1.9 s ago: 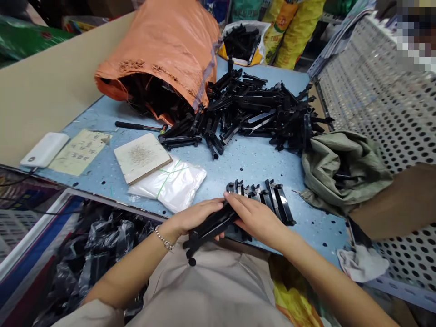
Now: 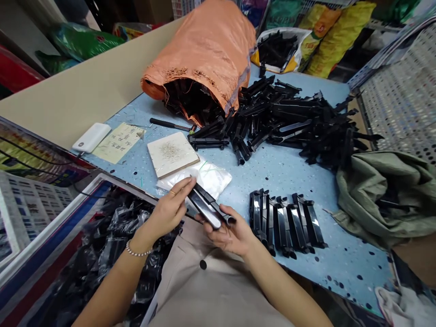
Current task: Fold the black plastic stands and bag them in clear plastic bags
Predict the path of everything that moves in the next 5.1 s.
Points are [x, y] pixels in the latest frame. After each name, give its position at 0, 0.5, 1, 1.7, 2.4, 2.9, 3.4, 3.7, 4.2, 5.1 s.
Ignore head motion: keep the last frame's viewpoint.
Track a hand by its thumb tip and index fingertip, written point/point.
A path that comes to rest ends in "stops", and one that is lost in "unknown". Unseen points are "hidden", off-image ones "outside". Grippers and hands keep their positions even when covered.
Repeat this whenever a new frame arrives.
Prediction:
black plastic stand: [208, 207] [159, 229] [135, 233] hidden hidden hidden hidden hidden hidden hidden
black plastic stand: [258, 214] [258, 214] [248, 222] [246, 182] [226, 206] [204, 197] [126, 254] hidden hidden hidden
black plastic stand: [274, 225] [274, 225] [274, 225] [274, 225] [274, 225] [274, 225] [267, 224] [258, 217] [239, 191] [227, 201]
clear plastic bag: [198, 191] [163, 222] [137, 231] hidden hidden hidden hidden hidden hidden hidden
clear plastic bag: hidden hidden hidden [205, 189] [207, 183] [205, 190] [128, 252] hidden hidden hidden
left hand: [187, 207]/[202, 186] [157, 244]/[165, 225] [143, 230]/[136, 238] [210, 185]/[203, 185] [199, 187]/[207, 168] [199, 219]/[209, 206] [130, 258]/[123, 260] [199, 200]/[196, 202] [204, 184]/[199, 184] [197, 177]/[200, 176]
right hand: [218, 205]/[207, 220] [216, 233]/[202, 219] [260, 205]/[241, 197] [245, 197]/[234, 194] [240, 204]/[223, 219] [223, 229]/[213, 210] [275, 236]/[273, 228] [268, 224]/[267, 210] [238, 202]/[233, 199] [229, 209]/[227, 214]

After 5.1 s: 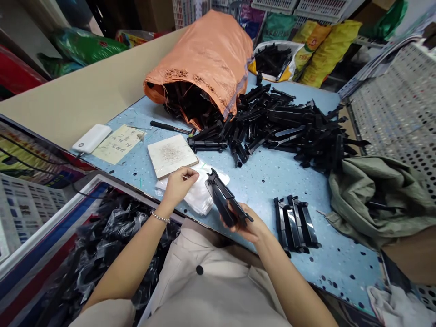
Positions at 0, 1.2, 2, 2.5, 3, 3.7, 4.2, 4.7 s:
black plastic stand: [285, 225] [276, 226] [227, 185] [234, 189] [220, 194] [138, 234] hidden hidden
black plastic stand: [304, 223] [304, 223] [304, 223] [304, 223] [304, 223] [297, 223] [246, 194] [234, 180]
clear plastic bag: hidden hidden [202, 190] [202, 189] [216, 188] [138, 230] hidden hidden
right hand: [228, 208]/[225, 214] [283, 236]/[284, 228] [224, 195]/[219, 193] [231, 201]/[227, 200] [219, 209]/[220, 196] [300, 232]/[300, 234] [244, 205]/[236, 202] [228, 189]/[222, 187]

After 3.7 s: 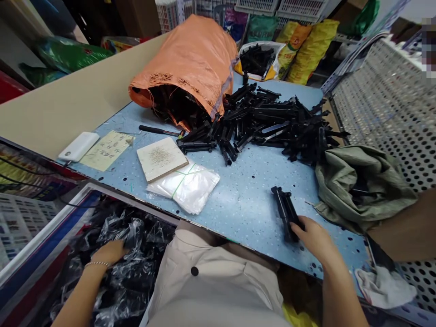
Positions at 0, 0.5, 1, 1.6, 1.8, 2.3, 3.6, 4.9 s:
black plastic stand: [287, 214] [232, 190] [219, 177] [216, 179] [220, 180] [218, 203] hidden hidden
black plastic stand: hidden hidden hidden hidden hidden hidden [239, 176] [238, 192]
left hand: [129, 250]/[126, 254] [205, 181]/[201, 187] [190, 175]/[185, 181] [192, 176]/[188, 182] [190, 186]/[198, 184] [196, 199]/[210, 180] [173, 245]/[159, 256] [238, 190]/[235, 197]
right hand: [291, 223]/[291, 225] [232, 200]/[226, 199] [216, 186]/[211, 185] [218, 190]/[213, 190] [221, 189]/[218, 190] [222, 212]/[217, 204] [249, 186]/[250, 189] [245, 204]/[244, 212]

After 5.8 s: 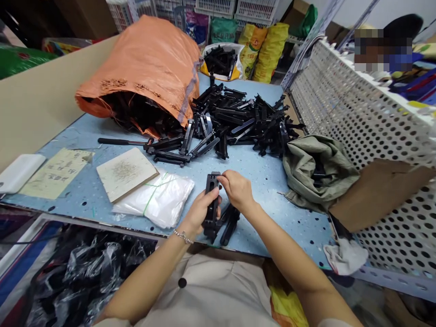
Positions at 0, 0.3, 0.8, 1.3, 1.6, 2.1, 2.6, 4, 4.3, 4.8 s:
black plastic stand: [213, 204] [206, 200] [226, 212] stops
black plastic stand: hidden hidden [224, 149] [218, 194] [208, 191] [201, 209] [215, 218] stops
black plastic stand: hidden hidden hidden hidden hidden [207, 148] [221, 168] [204, 189] [203, 202] [204, 199]
left hand: [218, 189]/[219, 197] [210, 184]/[208, 181] [213, 195]/[214, 186] [225, 184]/[225, 185] [214, 178]/[217, 185] [204, 192]/[205, 188] [189, 173]/[196, 170] [205, 187]/[207, 186] [200, 199]/[200, 194] [204, 195]/[205, 190]
right hand: [221, 180]/[222, 186] [203, 232]/[212, 224] [228, 152]/[226, 157] [227, 174]/[228, 176] [219, 183]/[220, 191] [216, 156]/[208, 152] [237, 146]/[219, 140] [210, 205]/[214, 212] [222, 154]/[225, 150] [229, 164]/[230, 156]

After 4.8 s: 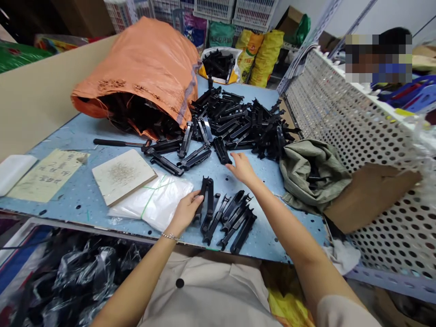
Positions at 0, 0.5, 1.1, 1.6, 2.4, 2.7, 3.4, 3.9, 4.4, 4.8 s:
black plastic stand: [243, 232] [247, 233] [264, 224] stops
black plastic stand: [233, 214] [238, 224] [246, 212] stops
black plastic stand: [204, 200] [201, 192] [206, 207] [211, 208] [217, 202] stops
black plastic stand: [221, 151] [221, 151] [221, 151] [221, 151] [208, 197] [210, 198] [188, 248] [208, 188] [171, 184] [175, 185]
clear plastic bag: hidden hidden hidden hidden hidden hidden hidden [169, 201] [159, 208] [158, 208]
left hand: [203, 196]/[204, 191] [201, 189]/[197, 184] [201, 202]/[200, 197] [208, 206]/[208, 200] [217, 182]/[216, 180] [217, 187]/[216, 188] [201, 220]/[206, 263] [174, 199]/[170, 202] [163, 194]/[162, 198] [159, 197]/[160, 199]
right hand: [228, 166]/[229, 157] [228, 218]/[223, 196] [239, 169]/[235, 164] [226, 166]/[231, 155] [225, 190]/[223, 189] [222, 182]/[221, 191] [211, 236]/[200, 221] [210, 198]/[204, 200] [173, 193]/[170, 195] [177, 194]/[174, 196]

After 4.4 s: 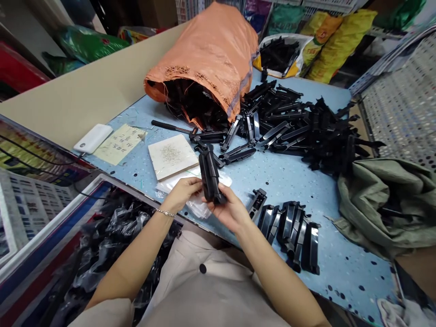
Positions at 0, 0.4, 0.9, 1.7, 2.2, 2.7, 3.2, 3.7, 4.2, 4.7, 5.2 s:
black plastic stand: [270, 224] [270, 224] [270, 224] [270, 224] [270, 224] [270, 224] [270, 224] [270, 224] [270, 224] [273, 242] [241, 208]
black plastic stand: [256, 205] [256, 205] [256, 205] [256, 205] [249, 212] [241, 206] [234, 192] [228, 186] [219, 193] [148, 243] hidden
black plastic stand: [210, 175] [213, 177] [223, 179] [205, 190] [102, 267] hidden hidden hidden hidden hidden hidden
clear plastic bag: [200, 195] [200, 196] [201, 192] [206, 186] [104, 265] hidden hidden hidden hidden hidden hidden
clear plastic bag: hidden hidden hidden hidden hidden hidden [204, 193] [204, 192] [217, 187] [150, 240] hidden
left hand: [207, 183]/[204, 187] [204, 186]/[202, 187] [190, 188]/[199, 184] [200, 239]/[219, 221] [112, 264]/[101, 276] [213, 199]/[212, 195] [207, 187]/[203, 189] [192, 189]/[201, 188] [208, 222]/[229, 207] [144, 245]/[153, 246] [226, 198]/[222, 188]
right hand: [218, 185]/[213, 186] [222, 187]/[217, 188] [231, 188]/[227, 190] [204, 226]/[201, 211] [245, 224]/[241, 216] [240, 218]/[245, 202] [240, 203]/[229, 197] [234, 197]/[228, 194] [228, 201]/[224, 207] [266, 220]/[255, 203] [257, 213]/[246, 198]

